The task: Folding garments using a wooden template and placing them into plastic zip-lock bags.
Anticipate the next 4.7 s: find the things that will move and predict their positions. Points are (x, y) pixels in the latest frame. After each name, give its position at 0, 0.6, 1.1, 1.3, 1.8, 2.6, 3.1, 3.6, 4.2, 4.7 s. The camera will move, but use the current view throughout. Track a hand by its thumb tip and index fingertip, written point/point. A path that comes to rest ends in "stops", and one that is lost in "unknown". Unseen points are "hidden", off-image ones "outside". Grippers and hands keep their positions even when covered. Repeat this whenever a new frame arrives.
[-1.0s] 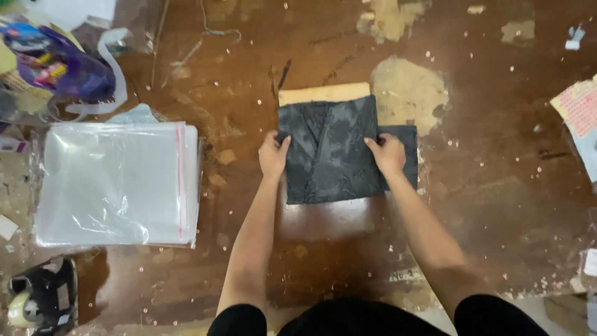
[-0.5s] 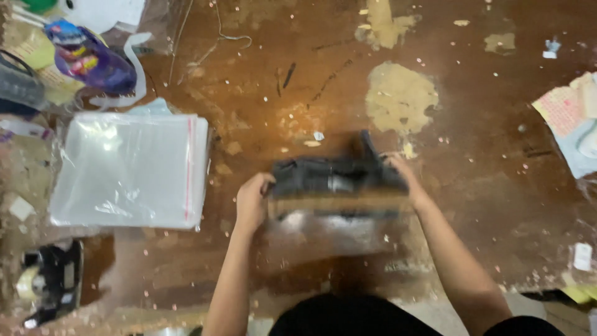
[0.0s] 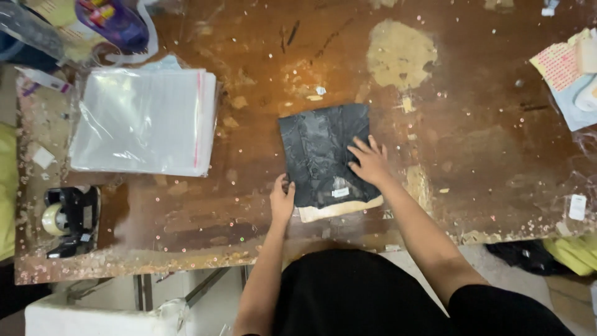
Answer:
dark grey folded garment: (328, 156) (329, 155) (337, 150) (338, 149) (326, 160) (327, 173) (317, 175) (282, 169) (367, 200) (401, 223)
wooden template board: (334, 177) (333, 176) (346, 173) (367, 198) (445, 172) (444, 123) stops
clear plastic bag: (143, 121) (143, 121) (143, 121) (143, 121) (143, 121) (143, 121) (143, 121) (140, 119) (304, 148) (315, 147)
left hand: (291, 183)/(284, 175) (299, 185)/(291, 180) (306, 176)/(298, 176) (305, 173)/(297, 174) (287, 182)/(281, 181) (306, 189)/(295, 174) (267, 181)/(266, 168) (187, 148)/(186, 136) (326, 199)/(330, 185) (359, 183)/(360, 169)
right hand: (351, 165)/(349, 149) (346, 164)/(346, 160) (353, 199)/(351, 204) (377, 223)/(375, 228) (447, 217)/(463, 219) (336, 168)/(334, 166) (309, 171)/(319, 166) (273, 168)/(284, 166) (360, 200)/(369, 200) (393, 220)/(401, 222)

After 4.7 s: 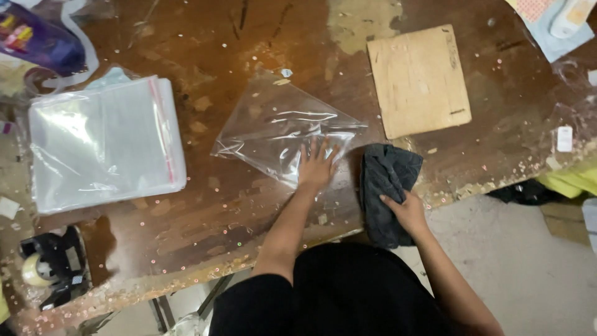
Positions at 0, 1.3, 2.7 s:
dark grey folded garment: (389, 194) (325, 142) (320, 132)
clear plastic bag: (287, 133) (325, 151) (321, 134)
left hand: (339, 162)/(338, 147) (390, 230)/(400, 211) (360, 152)/(353, 130)
right hand: (380, 194)/(389, 192) (322, 161)/(328, 146) (344, 180)/(334, 189)

